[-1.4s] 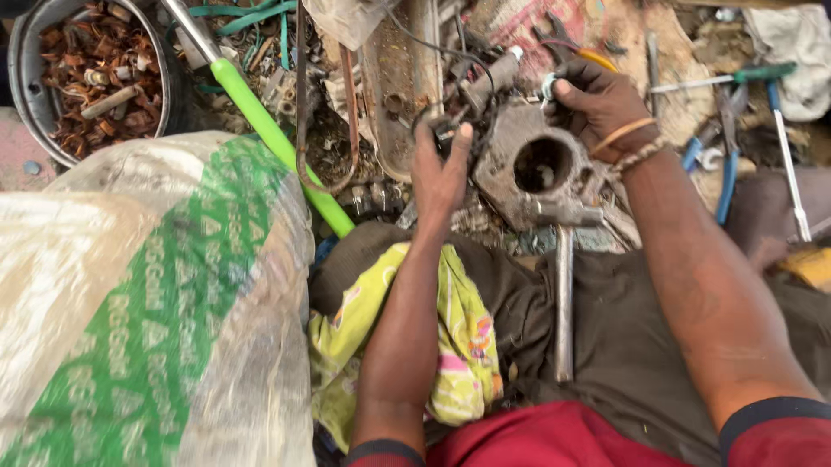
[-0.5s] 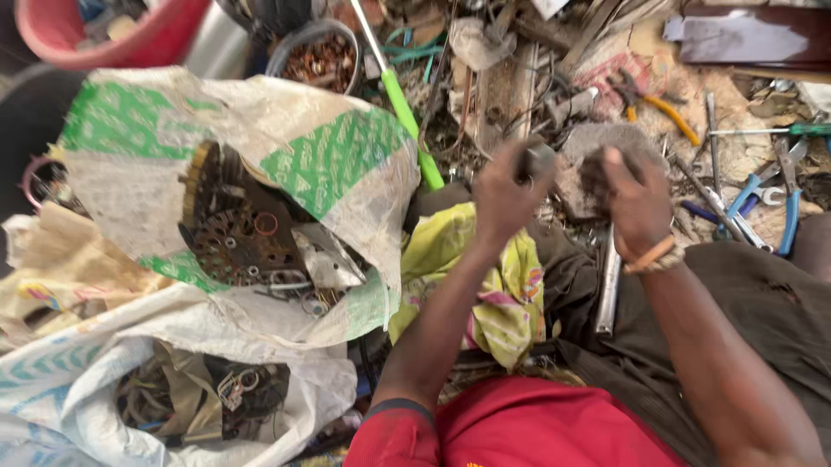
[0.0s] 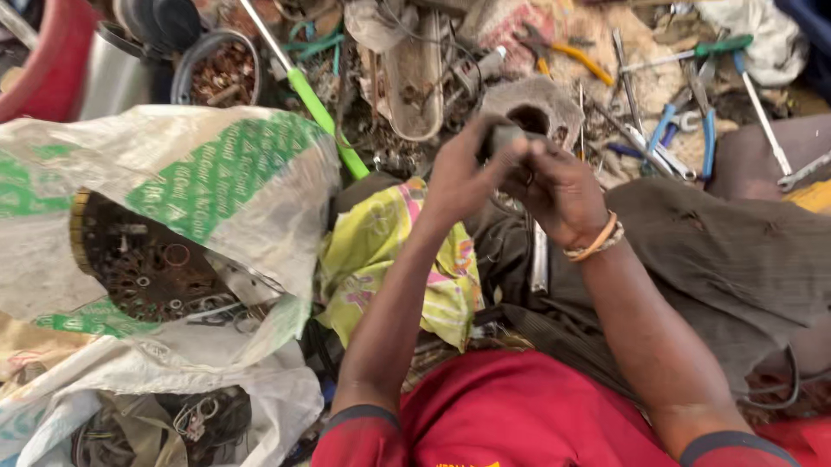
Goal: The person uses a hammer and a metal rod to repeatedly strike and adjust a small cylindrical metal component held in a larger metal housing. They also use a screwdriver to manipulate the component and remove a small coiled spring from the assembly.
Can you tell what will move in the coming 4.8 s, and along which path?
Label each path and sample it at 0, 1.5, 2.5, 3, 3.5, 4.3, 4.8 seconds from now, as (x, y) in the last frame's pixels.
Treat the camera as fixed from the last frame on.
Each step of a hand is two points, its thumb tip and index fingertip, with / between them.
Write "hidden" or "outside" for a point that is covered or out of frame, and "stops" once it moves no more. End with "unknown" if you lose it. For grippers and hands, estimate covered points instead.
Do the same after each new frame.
steel hammer with metal handle: (539, 240) (539, 240) (539, 240) (539, 240) (539, 240) (549, 190) (526, 143)
dark cylindrical metal casing: (505, 140) (487, 154) hidden hidden hidden hidden hidden
small cylindrical spool core with white end: hidden (569, 166) (575, 172) (558, 187) (543, 178) (473, 134) (472, 134)
copper wire coil: hidden hidden hidden hidden (549, 187) (478, 133) (477, 132)
left hand: (521, 147)/(504, 125) (461, 136)/(495, 136) (465, 321)/(469, 314) (507, 279)/(497, 259) (540, 198)/(521, 161) (481, 144)/(471, 123) (479, 145)/(470, 124)
right hand: (540, 143)/(517, 133) (587, 122)/(568, 143) (587, 164)/(571, 141) (556, 206)/(563, 157) (537, 190)/(554, 150) (534, 186)/(575, 141) (507, 153)/(532, 116)

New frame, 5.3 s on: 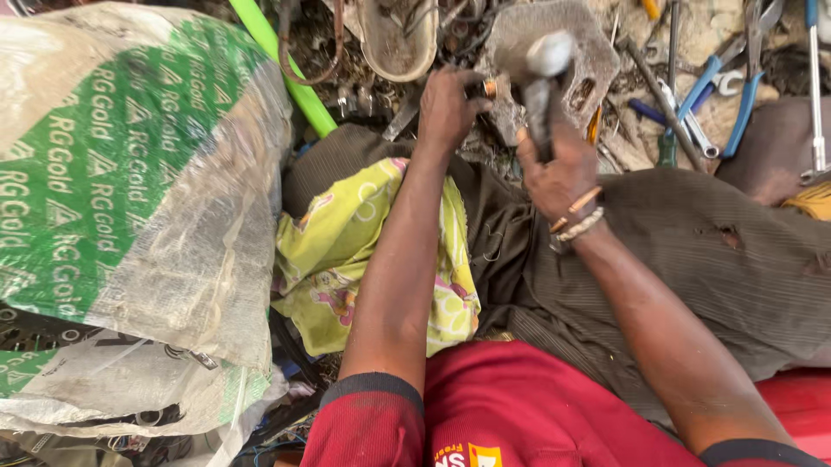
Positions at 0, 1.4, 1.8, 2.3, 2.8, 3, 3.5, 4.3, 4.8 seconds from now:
steel hammer with metal handle: (543, 119) (554, 117) (547, 121) (551, 144) (554, 143) (552, 130) (540, 130) (552, 125) (542, 124)
left hand: (487, 100)/(480, 68) (489, 100)/(472, 61) (481, 106)/(472, 76) (487, 94)/(483, 58) (483, 94)/(477, 71) (484, 99)/(480, 71) (481, 102)/(472, 58) stops
right hand: (525, 128)/(555, 81) (537, 133)/(567, 87) (528, 137)/(558, 86) (537, 146)/(557, 109) (534, 147)/(553, 112) (541, 145)/(571, 99) (522, 137)/(552, 90) (534, 137)/(568, 86) (523, 138)/(553, 87)

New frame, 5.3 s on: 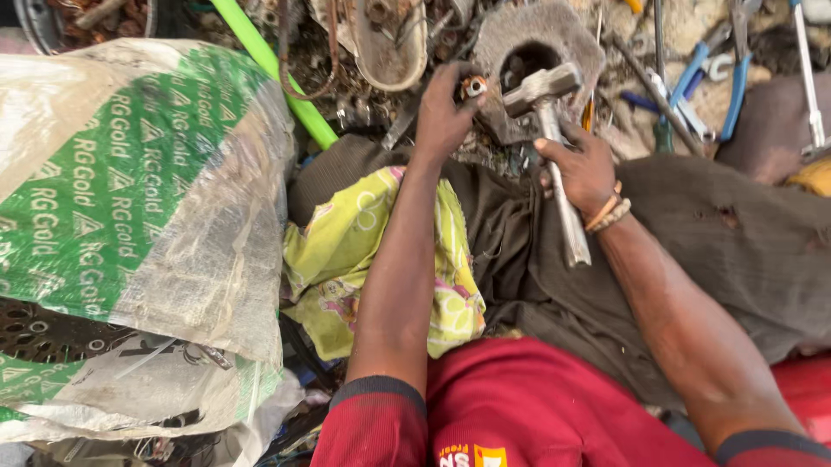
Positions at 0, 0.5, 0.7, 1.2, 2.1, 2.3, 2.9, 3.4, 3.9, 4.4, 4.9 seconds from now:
steel hammer with metal handle: (553, 145) (549, 117) (537, 116) (527, 124) (554, 172) (559, 185) (580, 224) stops
small cylindrical spool core with white end: (474, 88) (475, 97) (473, 94) (473, 95) (481, 83) (515, 108) (574, 136) (581, 138) (600, 147) (613, 145) (590, 160)
copper wire coil: (475, 91) (480, 97) (478, 91) (479, 93) (490, 91) (531, 115) (577, 142) (601, 143) (611, 150) (640, 159) (621, 167)
left hand: (481, 99)/(473, 71) (476, 106)/(470, 82) (474, 104)/(468, 83) (469, 105)/(465, 82) (492, 98)/(473, 74) (523, 123)/(510, 88) (570, 148)/(581, 111) (564, 151)/(568, 129) (580, 168)/(572, 139) (588, 175)/(577, 151) (581, 172)/(570, 161)
right hand: (541, 144)/(545, 122) (532, 133)/(561, 80) (518, 134)/(549, 83) (511, 135)/(534, 82) (541, 165)/(543, 158) (548, 153)/(572, 127) (588, 139)/(578, 117) (586, 147)/(580, 125) (601, 156)/(606, 131) (613, 160)/(625, 134) (592, 162)/(610, 141)

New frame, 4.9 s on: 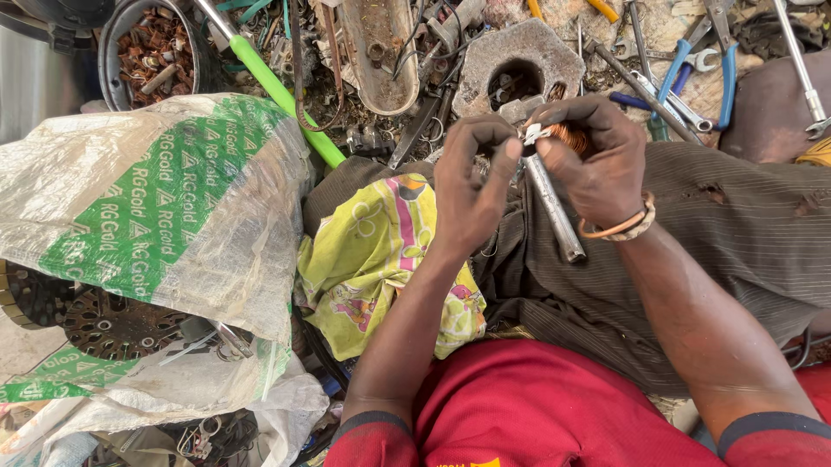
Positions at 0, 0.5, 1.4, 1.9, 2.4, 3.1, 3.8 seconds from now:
small cylindrical spool core with white end: (534, 134) (530, 135) (513, 131) (501, 137) (487, 143) hidden hidden
copper wire coil: (565, 137) (560, 148) (537, 141) (487, 156) hidden hidden hidden
left hand: (523, 144)/(513, 136) (519, 144)/(510, 135) (521, 164)/(474, 102) (500, 180)/(506, 138) (289, 89)/(216, 58) (450, 96)/(441, 81) (453, 71)/(441, 54)
right hand: (539, 137)/(551, 116) (533, 148)/(553, 130) (552, 117)/(530, 103) (541, 142)/(513, 87) (567, 128)/(531, 93) (435, 242)/(439, 278) (415, 197)/(424, 234)

